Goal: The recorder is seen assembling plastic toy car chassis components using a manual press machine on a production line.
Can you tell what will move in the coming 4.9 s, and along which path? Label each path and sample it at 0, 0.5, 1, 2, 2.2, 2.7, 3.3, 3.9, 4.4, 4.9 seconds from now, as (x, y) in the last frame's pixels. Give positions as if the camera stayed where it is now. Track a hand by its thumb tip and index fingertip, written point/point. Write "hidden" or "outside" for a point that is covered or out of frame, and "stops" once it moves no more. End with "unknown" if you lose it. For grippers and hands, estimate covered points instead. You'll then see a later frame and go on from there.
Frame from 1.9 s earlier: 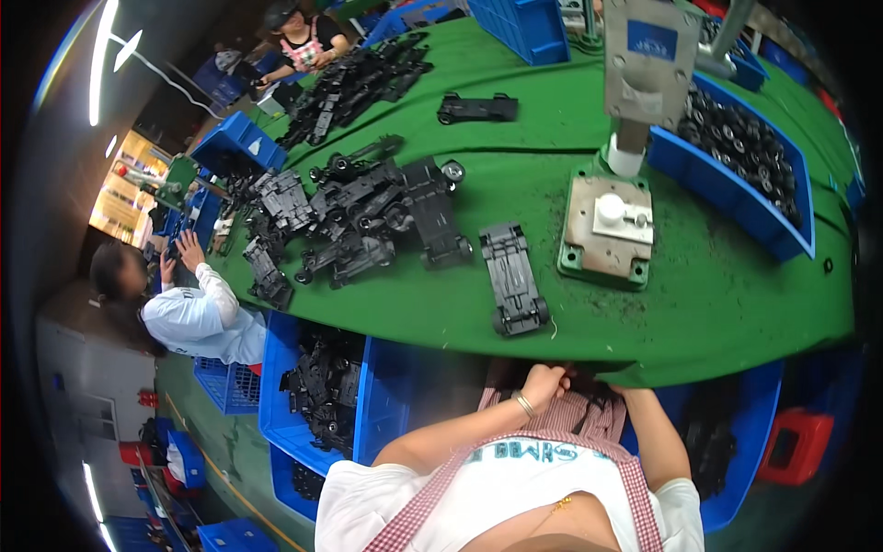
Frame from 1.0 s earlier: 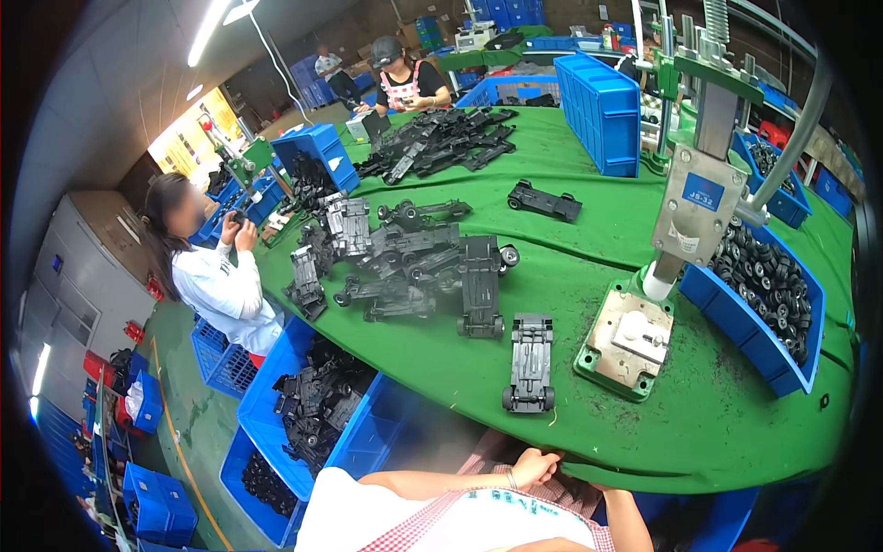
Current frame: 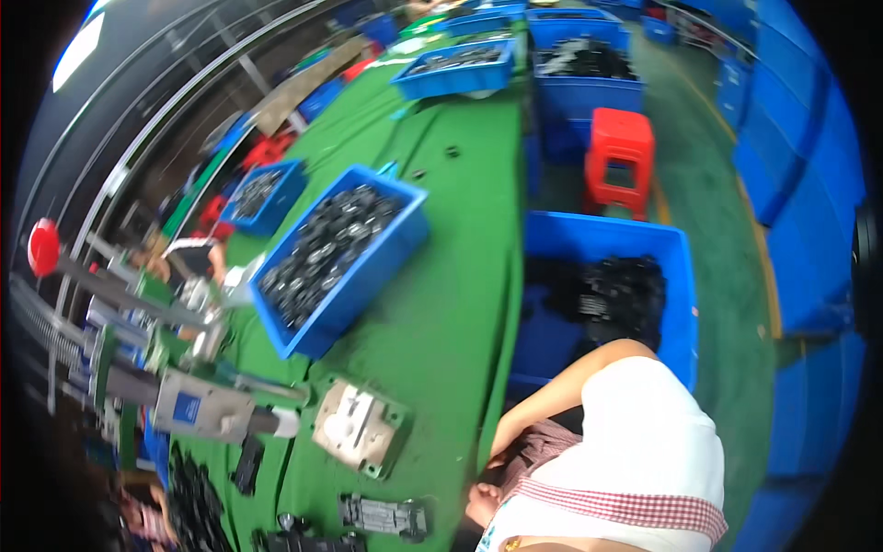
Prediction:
left hand: (477, 484)/(489, 492) (475, 477)/(495, 488) (475, 483)/(487, 485) (508, 455)/(522, 457) (504, 442)/(519, 441) (503, 436)/(515, 441) (496, 441)/(509, 443) (496, 441)/(512, 441) (497, 441)/(514, 448) (492, 443)/(508, 452)
right hand: (487, 466)/(504, 464) (493, 464)/(503, 468) (487, 464)/(504, 464) (486, 417)/(495, 424) (488, 424)/(498, 429) (498, 432)/(508, 438) (512, 428)/(519, 432) (514, 428)/(530, 425) (519, 429)/(523, 434) (514, 428)/(514, 436)

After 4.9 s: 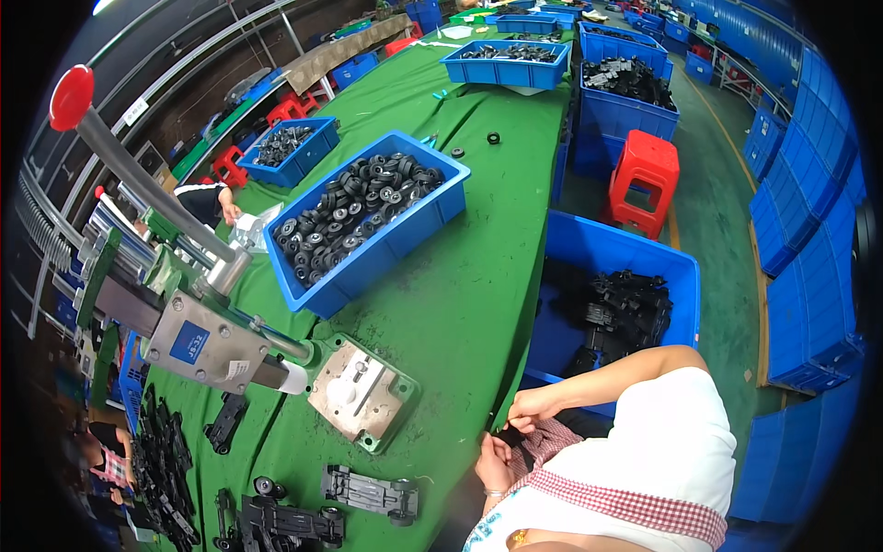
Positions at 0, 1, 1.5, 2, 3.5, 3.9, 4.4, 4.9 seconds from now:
left hand: (483, 434)/(499, 444) (480, 435)/(496, 441) (506, 417)/(519, 424) (506, 398)/(517, 405) (496, 385)/(509, 389) (493, 393)/(505, 392) (516, 372)/(532, 377) (517, 356)/(534, 360)
right hand: (506, 420)/(505, 429) (502, 416)/(504, 425) (514, 383)/(508, 389) (503, 343)/(497, 345) (508, 377)/(507, 385) (521, 354)/(519, 366) (508, 325)/(503, 330) (514, 347)/(509, 349)

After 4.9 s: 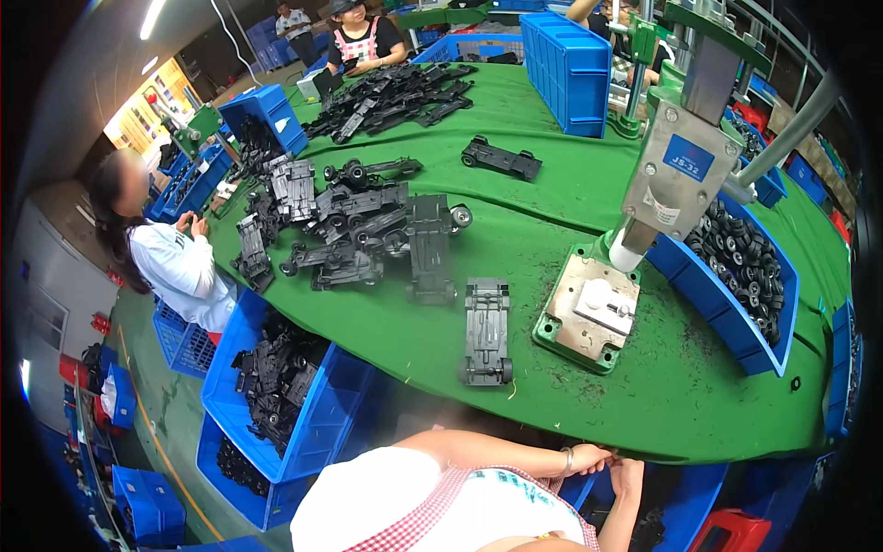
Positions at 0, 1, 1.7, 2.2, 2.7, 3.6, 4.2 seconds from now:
left hand: (614, 451)/(607, 466) (592, 425)/(589, 436) (582, 430)/(582, 446) (586, 426)/(582, 440) (584, 427)/(579, 440) (580, 432)/(572, 440) (599, 445)/(591, 459)
right hand: (623, 446)/(621, 442) (601, 437)/(602, 430) (586, 438)/(585, 432) (594, 430)/(590, 423) (589, 436)/(587, 427) (606, 449)/(596, 451) (638, 439)/(637, 437)

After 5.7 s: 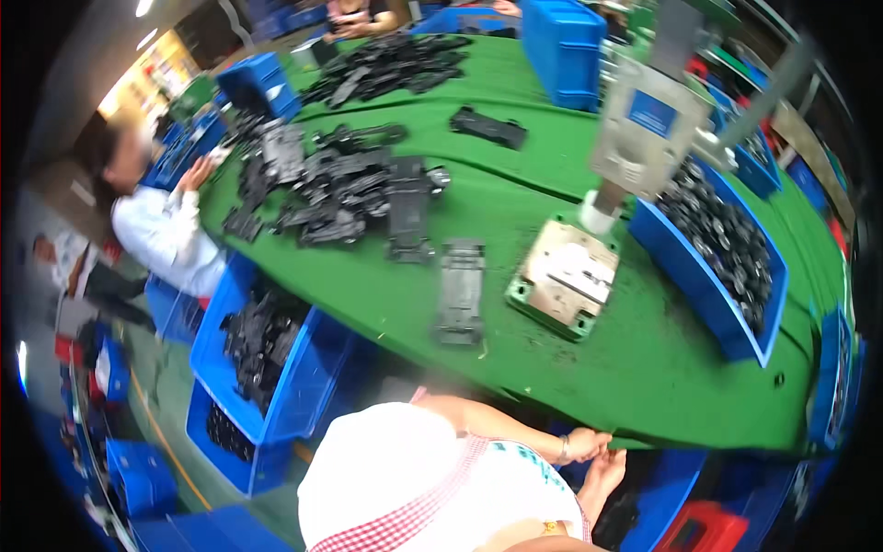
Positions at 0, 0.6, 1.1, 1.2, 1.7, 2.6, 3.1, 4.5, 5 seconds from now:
black toy car chassis with two wheels: (461, 291) (461, 291) (461, 291) (461, 291) (461, 291) (461, 291) (461, 291) (431, 297) (431, 286)
thin metal axle rod: hidden (549, 364) (499, 331) (497, 329) (583, 327) hidden hidden hidden hidden
left hand: (605, 430)/(598, 448) (539, 386)/(546, 376) (491, 328)/(496, 327) (489, 327)/(492, 326) (467, 348)/(476, 348) (448, 362)/(440, 342) (437, 352)/(425, 323) (413, 331)/(418, 307) (432, 342)/(436, 324)
right hand: (621, 445)/(618, 447) (568, 372)/(561, 368) (520, 347)/(505, 355) (516, 346)/(503, 355) (609, 331)/(597, 347) (697, 237)/(691, 243) (490, 336)/(495, 311) (464, 333)/(477, 307) (430, 356)/(484, 303)

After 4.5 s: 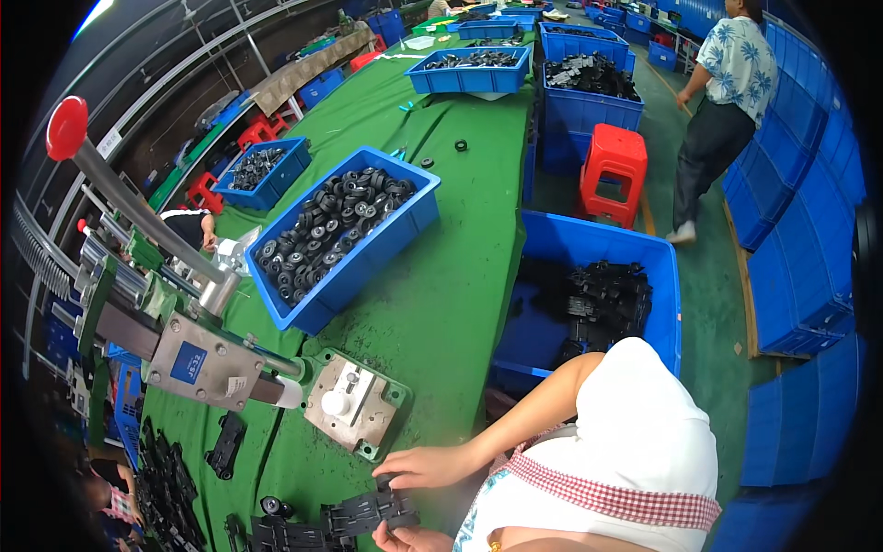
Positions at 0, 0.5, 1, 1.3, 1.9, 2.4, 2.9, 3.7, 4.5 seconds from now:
black toy car chassis with two wheels: (370, 512) (357, 513) (371, 511) (364, 511) (375, 513) (384, 515) (379, 512) (380, 509) (394, 511)
left hand: (398, 532)/(379, 524) (406, 519)/(390, 513) (342, 544)/(328, 528) (343, 531)/(323, 516) (351, 530)/(344, 515) (342, 538)/(309, 534) (341, 533)/(321, 529) (350, 531)/(334, 516) (377, 533)/(360, 511)
right hand: (399, 491)/(377, 476) (419, 521)/(371, 471) (419, 519)/(372, 475) (414, 520)/(379, 487) (423, 521)/(385, 490) (428, 519)/(396, 499) (421, 509)/(395, 491) (431, 510)/(396, 487) (438, 511)/(401, 489)

